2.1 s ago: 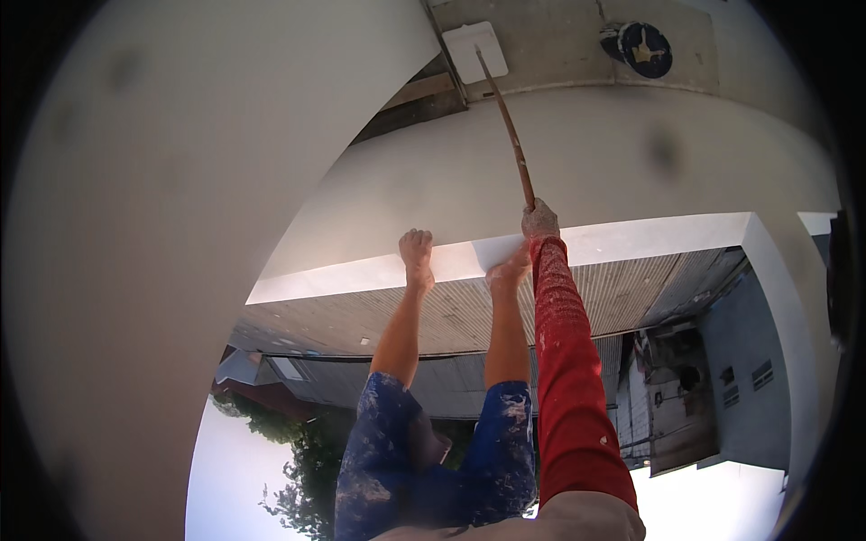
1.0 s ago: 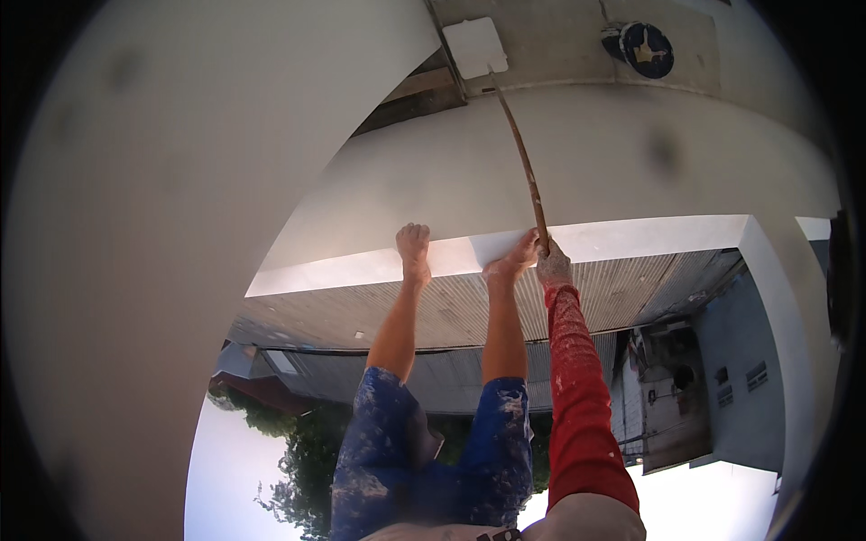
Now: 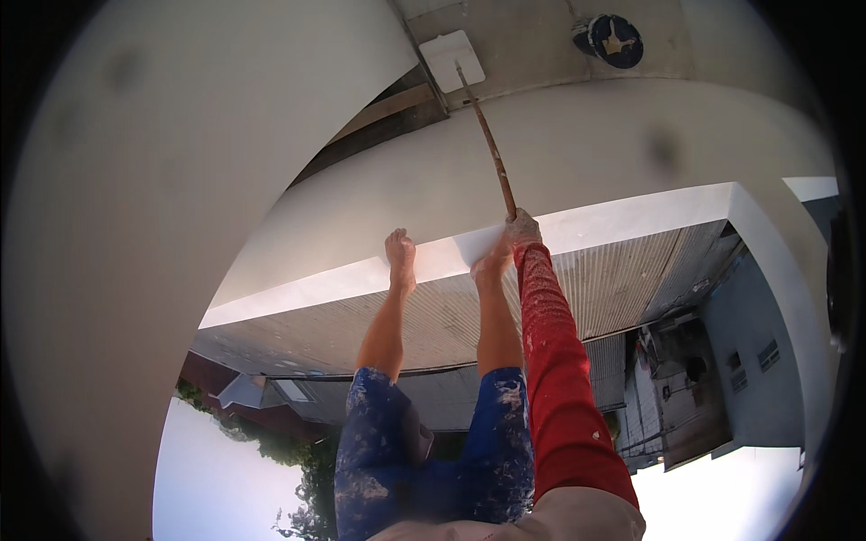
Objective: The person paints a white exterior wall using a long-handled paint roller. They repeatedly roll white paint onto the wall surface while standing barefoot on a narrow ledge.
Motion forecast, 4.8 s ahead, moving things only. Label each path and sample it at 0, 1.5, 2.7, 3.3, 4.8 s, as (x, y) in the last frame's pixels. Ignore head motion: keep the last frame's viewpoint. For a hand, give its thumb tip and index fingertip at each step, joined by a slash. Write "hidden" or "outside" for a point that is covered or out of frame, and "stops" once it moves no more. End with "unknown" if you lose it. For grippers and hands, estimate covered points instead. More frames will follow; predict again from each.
long-handled paint roller: (490, 139) (501, 234) (620, 409) outside hidden
left hand: (411, 234)/(406, 231) (516, 253)/(515, 264) (570, 535)/(589, 516) outside unknown
right hand: (507, 212)/(512, 216) (557, 478)/(564, 472) (511, 417)/(513, 409) (509, 400)/(519, 382) (372, 457)/(393, 438)

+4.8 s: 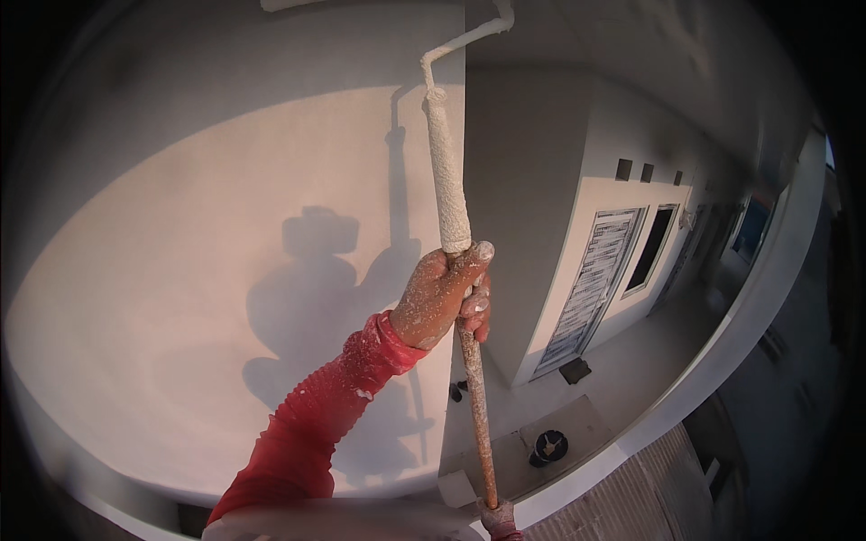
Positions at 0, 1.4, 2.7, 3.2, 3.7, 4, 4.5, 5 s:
long-handled paint roller: (456, 237) (448, 529) (442, 512) (448, 520) (455, 460) (465, 374) (466, 146) (459, 351)
left hand: (487, 250)/(479, 277) (468, 515)/(469, 523) (454, 504)/(456, 513) (473, 508)/(474, 513) (473, 467)/(474, 471) (479, 398)/(480, 394) (478, 152)/(481, 171) (471, 375)/(472, 374)

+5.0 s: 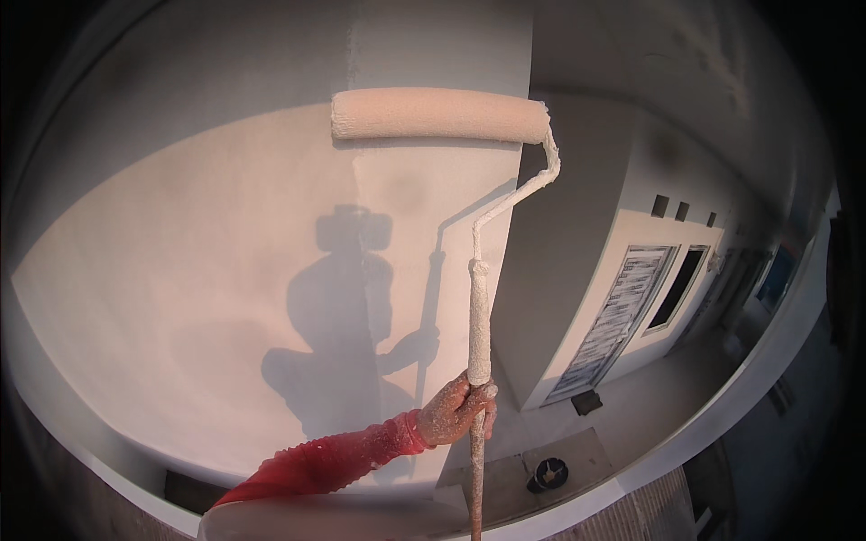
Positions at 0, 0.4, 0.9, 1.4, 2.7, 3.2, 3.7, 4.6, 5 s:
long-handled paint roller: (479, 368) (498, 269) (507, 330) (457, 519) (438, 519) (437, 521) (449, 528) (446, 522) (445, 538)
left hand: (490, 392)/(490, 391) (506, 296)/(505, 303) (506, 352)/(502, 356) (476, 515)/(479, 518) (436, 504)/(436, 512) (435, 526)/(430, 534) (445, 520)/(445, 527) (445, 514)/(442, 522) outside
right hand: (457, 537)/(464, 535) (469, 528)/(476, 524) (473, 540)/outside outside outside outside outside outside outside

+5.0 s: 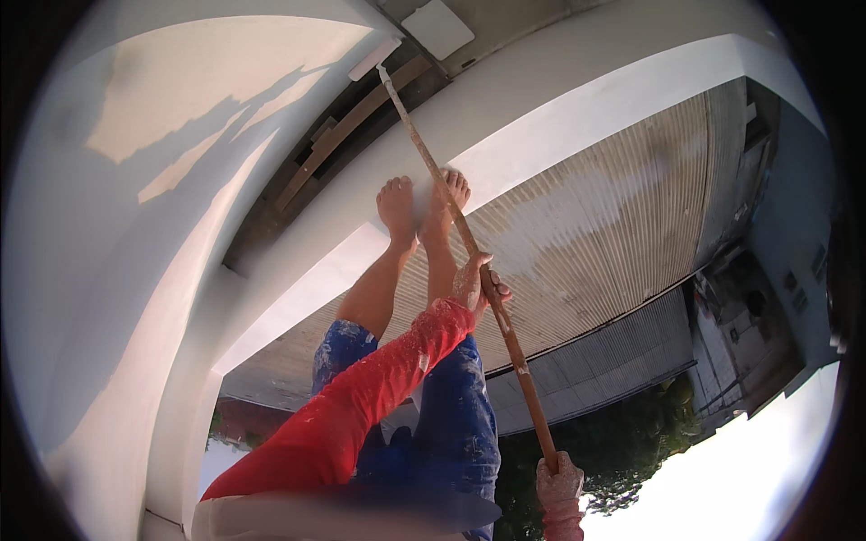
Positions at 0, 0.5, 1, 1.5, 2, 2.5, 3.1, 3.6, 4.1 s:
long-handled paint roller: (457, 216) (444, 259) (428, 184) (431, 225) (425, 235) (425, 187) (458, 185) (456, 252) (462, 227)
left hand: (489, 254)/(488, 264) (496, 364)/(493, 371) (423, 144)/(426, 159) (469, 288)/(463, 296) (465, 307)/(458, 313) (425, 155)/(428, 172) (458, 166)/(457, 178) (535, 399)/(532, 405) (486, 261)/(486, 270)
right hand: (537, 452)/(544, 454) (518, 443)/(525, 437) (459, 336)/(470, 340) (504, 477)/(512, 478) (493, 482)/(502, 482) (446, 351)/(459, 350) (505, 362)/(515, 360) (560, 515)/(566, 515) (522, 438)/(532, 439)

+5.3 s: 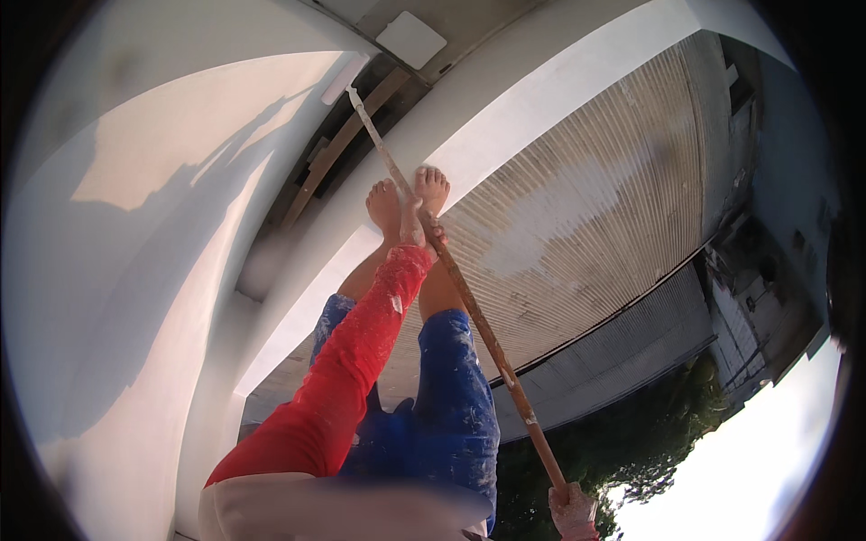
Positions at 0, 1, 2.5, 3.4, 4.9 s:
long-handled paint roller: (440, 250) (411, 185) (410, 265) (408, 255) (427, 252)
left hand: (416, 197)/(426, 213) (414, 172)/(394, 162) (407, 264)/(426, 277) (376, 195)/(391, 206) (398, 181)/(398, 198)
right hand: (549, 492)/(561, 493) (499, 390)/(514, 388) (567, 507)/(576, 507) (532, 461)/(545, 465) (516, 437)/(530, 436)

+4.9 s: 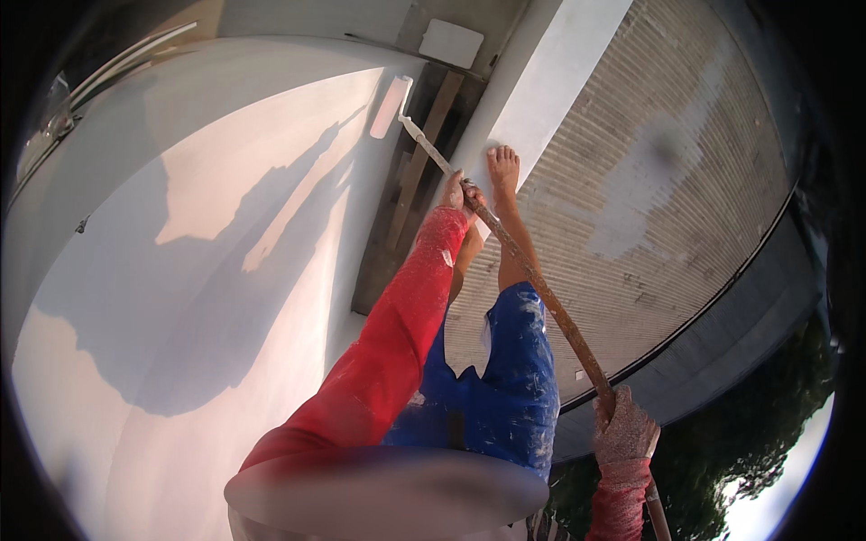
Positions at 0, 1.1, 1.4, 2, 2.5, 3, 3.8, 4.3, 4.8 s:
long-handled paint roller: (490, 219) (460, 311) (480, 216) (466, 238) (417, 363) (466, 267) (361, 343) hidden (127, 426)
left hand: (459, 166)/(462, 182) (570, 366)/(569, 401) (506, 214)/(517, 229) (481, 258)/(512, 269) (493, 518)/(529, 506) (498, 332)/(522, 329) outside unknown
right hand: (602, 403)/(618, 402) (704, 490)/(702, 504) (681, 434)/(688, 440) (705, 438)/(709, 434) (706, 459)/(711, 456) (705, 453)/(716, 444) (660, 337)/(665, 330) (519, 330)/(533, 304) (539, 342)/(551, 324)

